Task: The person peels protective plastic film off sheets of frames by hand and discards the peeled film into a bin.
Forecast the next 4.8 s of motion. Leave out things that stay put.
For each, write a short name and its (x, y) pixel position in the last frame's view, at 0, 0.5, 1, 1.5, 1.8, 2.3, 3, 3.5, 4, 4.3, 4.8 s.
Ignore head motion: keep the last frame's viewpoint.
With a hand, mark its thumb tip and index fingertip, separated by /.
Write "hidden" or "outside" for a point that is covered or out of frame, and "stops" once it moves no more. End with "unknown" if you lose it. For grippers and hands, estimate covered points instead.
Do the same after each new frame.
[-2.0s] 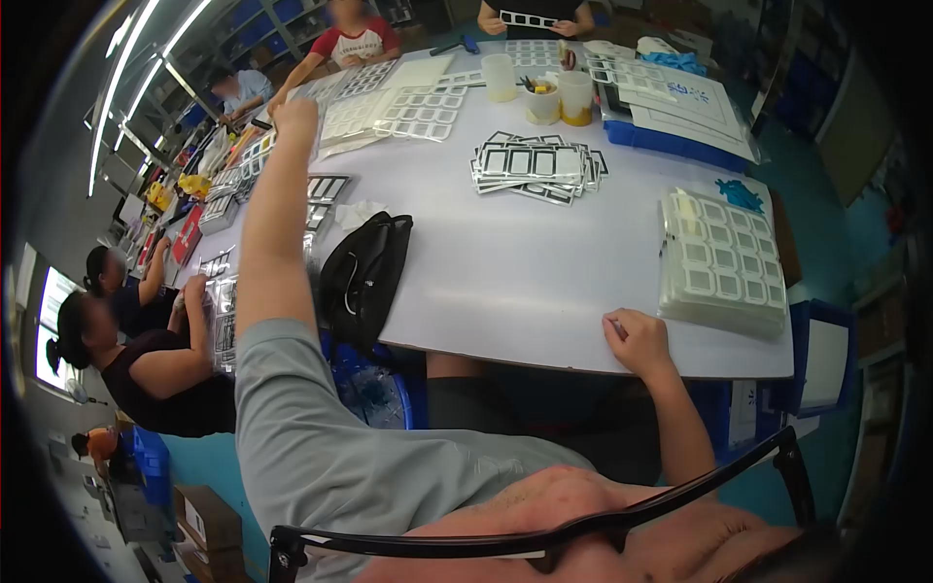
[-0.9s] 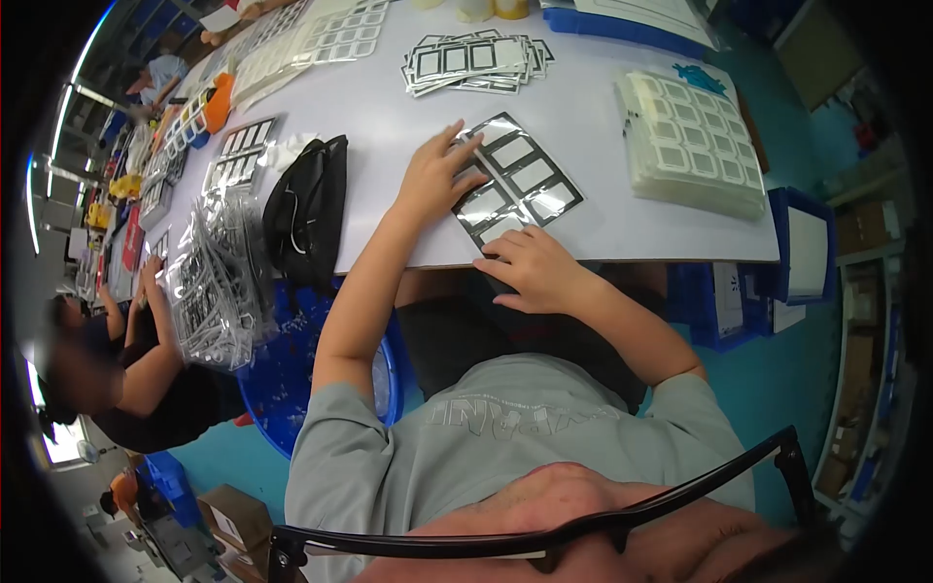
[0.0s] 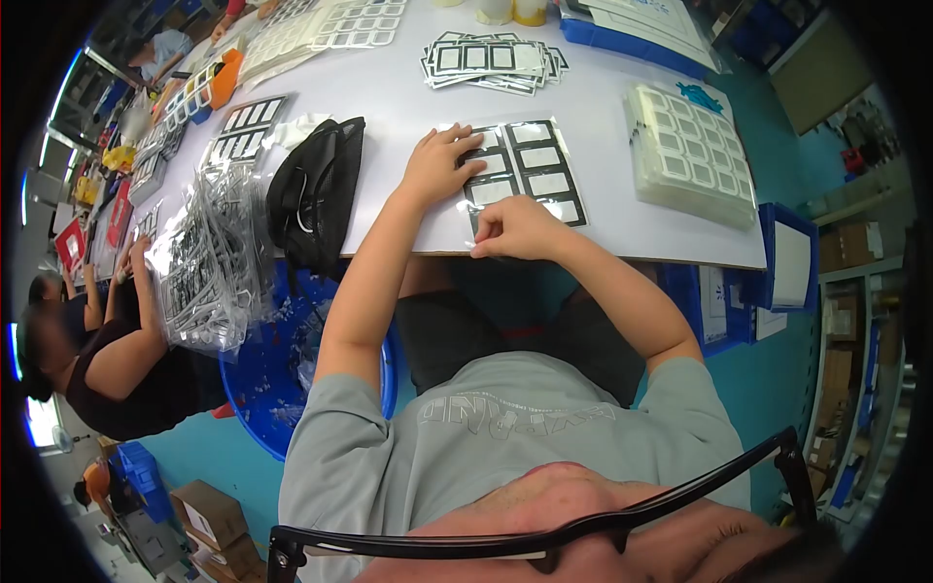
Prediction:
left hand: (481, 164)/(481, 137) (481, 161)/(480, 137) (485, 224)/(493, 150) (485, 228)/(492, 157) (494, 222)/(492, 149) (488, 224)/(477, 171) (482, 221)/(473, 190) (486, 224)/(488, 149) (490, 227)/(492, 139) (485, 204)/(472, 167) (468, 140)/(463, 170)
right hand: (479, 252)/(488, 243) (515, 198)/(521, 195) (531, 190)/(520, 195) (510, 205)/(482, 192) (535, 192)/(509, 176) (507, 193)/(476, 187) (481, 192)/(483, 195) (514, 191)/(492, 174) (537, 178)/(501, 166) (523, 190)/(493, 178) (519, 187)/(489, 180)

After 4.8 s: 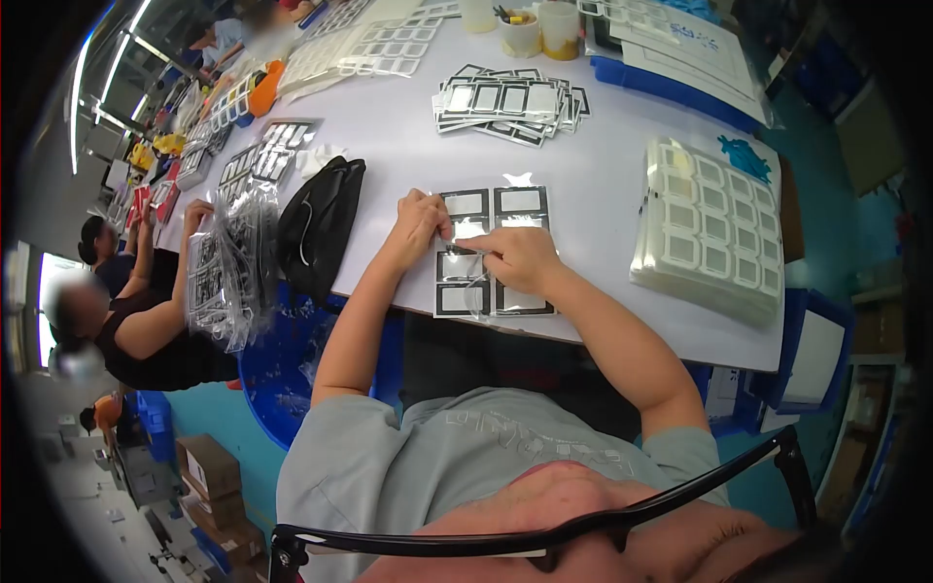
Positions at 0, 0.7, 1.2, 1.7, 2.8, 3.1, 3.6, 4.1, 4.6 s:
sheet of black frames: (496, 249) (491, 249) (497, 251) (497, 250) (496, 240) (510, 239) (534, 225) (520, 256) (513, 261)
strip of four black frames: hidden hidden hidden hidden hidden (464, 241) (397, 219) stops
clear plastic film: hidden hidden hidden (485, 256) (503, 248) (506, 244) (513, 252) (491, 252) (488, 252)
left hand: (439, 207)/(443, 230) (442, 202)/(445, 213) (446, 260)/(438, 220) (448, 259)/(440, 217) (459, 255)/(451, 188) (458, 284)/(448, 200) (448, 265)/(449, 200) (489, 257)/(488, 237) (493, 269)/(495, 238)
right hand: (492, 257)/(464, 246) (493, 251)/(469, 244) (500, 251)/(476, 240) (512, 253)/(483, 240) (534, 267)/(512, 252) (556, 270)/(539, 248) (524, 257)/(508, 227) (456, 358)/(496, 245) (516, 313)/(553, 246)

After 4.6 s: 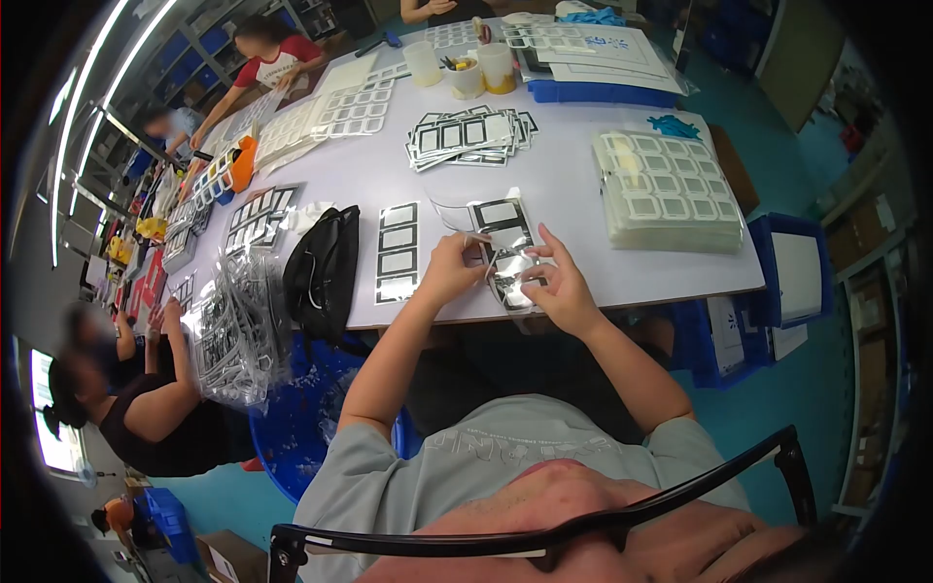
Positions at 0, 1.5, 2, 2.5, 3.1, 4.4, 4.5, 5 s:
left hand: (493, 269)/(488, 244) (489, 265)/(486, 243) (481, 263)/(487, 247) stops
right hand: (525, 291)/(541, 227) (486, 333)/(500, 273) (503, 296)/(506, 296) (514, 283)/(519, 286) (512, 286)/(517, 290) (508, 299)/(524, 290) (512, 290)/(527, 283) (501, 312)/(510, 306)

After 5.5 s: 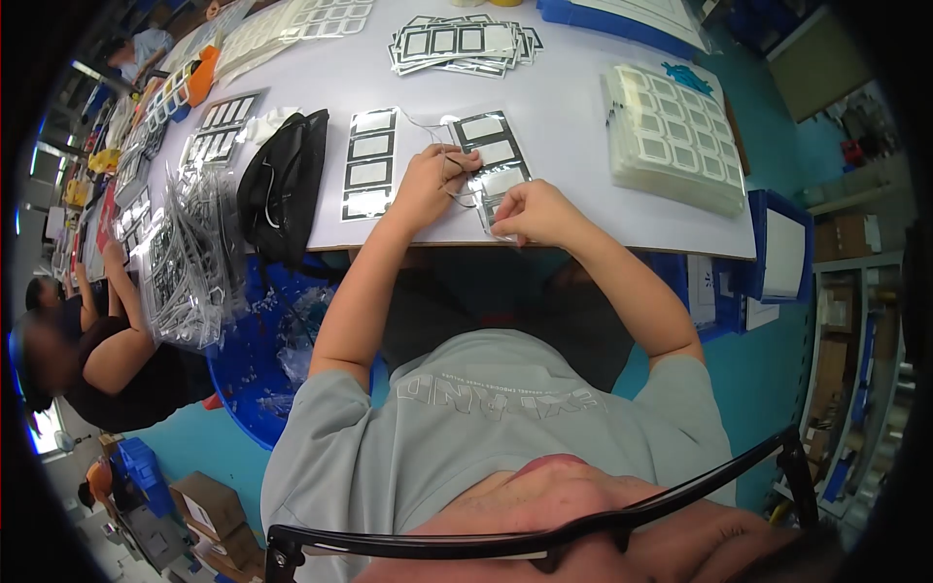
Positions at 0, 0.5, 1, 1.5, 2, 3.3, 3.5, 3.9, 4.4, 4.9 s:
clear plastic film: (478, 182) (479, 182) (480, 181) (502, 173) (498, 171) (480, 177) (482, 178) (480, 180) (482, 177) (494, 171)
left hand: (464, 177)/(478, 162) (464, 176)/(478, 161) (460, 175)/(480, 161) (492, 227)/(476, 149) (486, 231)/(476, 143) (481, 234)/(471, 143) (481, 236)/(474, 145) (481, 235)/(475, 143) (480, 234)/(474, 144) (480, 237)/(465, 133)
right hand: (496, 232)/(502, 225) (504, 224)/(514, 216) (505, 218)/(511, 216) (511, 200)/(506, 203) (530, 192)/(543, 200) (493, 224)/(480, 210) (482, 225)/(473, 205) (493, 214)/(470, 190) (491, 206)/(472, 170) (501, 210)/(512, 154)

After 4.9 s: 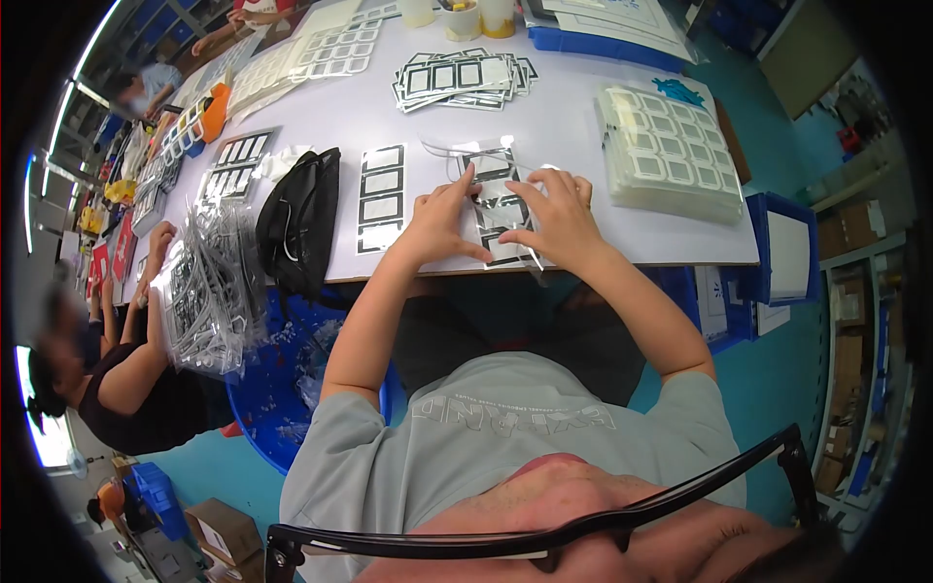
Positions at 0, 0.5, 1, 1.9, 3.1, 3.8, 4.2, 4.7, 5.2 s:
sheet of black frames: (500, 206) (503, 205) (502, 206) (500, 207) (504, 195) (500, 225) (484, 213) stops
clear plastic film: (497, 201) (513, 194) (515, 191) (524, 180) (546, 161) (730, 75) (622, 149) (268, 260) (214, 291)
left hand: (488, 264)/(468, 166) (488, 263)/(475, 165) (502, 251)/(485, 165) (495, 242)/(474, 163) (491, 229)/(485, 162) (486, 232)/(496, 176) (454, 194)/(500, 185) (188, 317)/(189, 277) (211, 333)/(196, 310)
right hand: (505, 237)/(513, 183) (546, 190)/(552, 169) (572, 181)/(574, 172) (581, 164)/(589, 154) (610, 142)/(614, 137) (790, 97)/(791, 91) (687, 183)/(698, 189) (412, 331)/(416, 290) (462, 278)/(467, 251)

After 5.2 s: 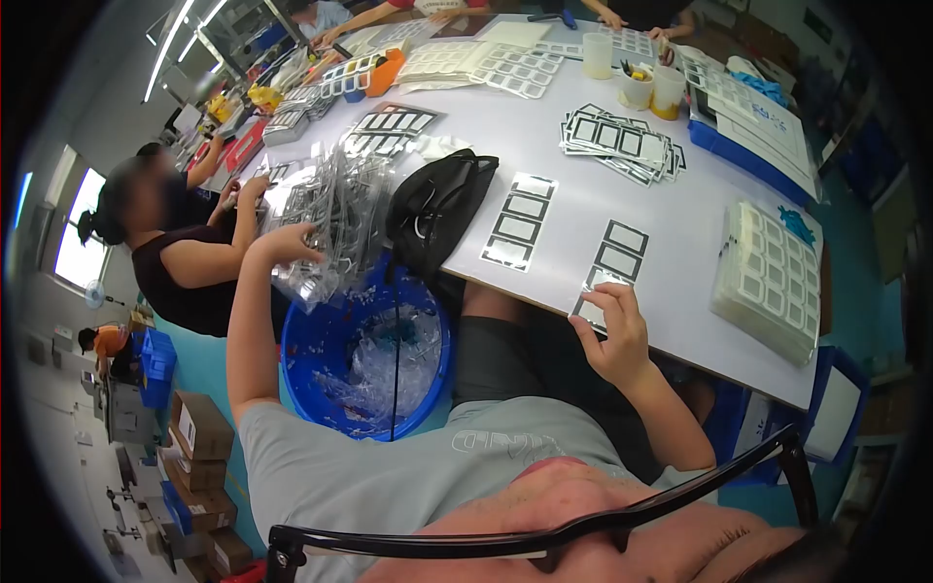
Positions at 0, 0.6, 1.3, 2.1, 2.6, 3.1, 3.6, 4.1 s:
sheet of black frames: (612, 273) (598, 287) (566, 256) (635, 84) (634, 139) (634, 139) (634, 139) hidden
strip of four black frames: (519, 220) (522, 220) (552, 252) (631, 86) (630, 142) (630, 142) (630, 142) hidden
sheet of black frames: hidden hidden hidden hidden (392, 127) (397, 125) (398, 121) (656, 140)
left hand: (313, 259)/(306, 233) (505, 292)/(500, 240) (536, 309)/(551, 276) (536, 230)/(529, 206) (461, 113)/(461, 106) (434, 125)/(399, 127) (424, 86)/(421, 90) (618, 66)/(603, 69)
right hand: (574, 318)/(588, 298) (605, 335)/(596, 316) (570, 306)/(554, 287) (655, 116)/(652, 101) (610, 237)/(616, 215) (614, 227)/(618, 211) (615, 230)/(616, 218) (613, 268)/(612, 255)

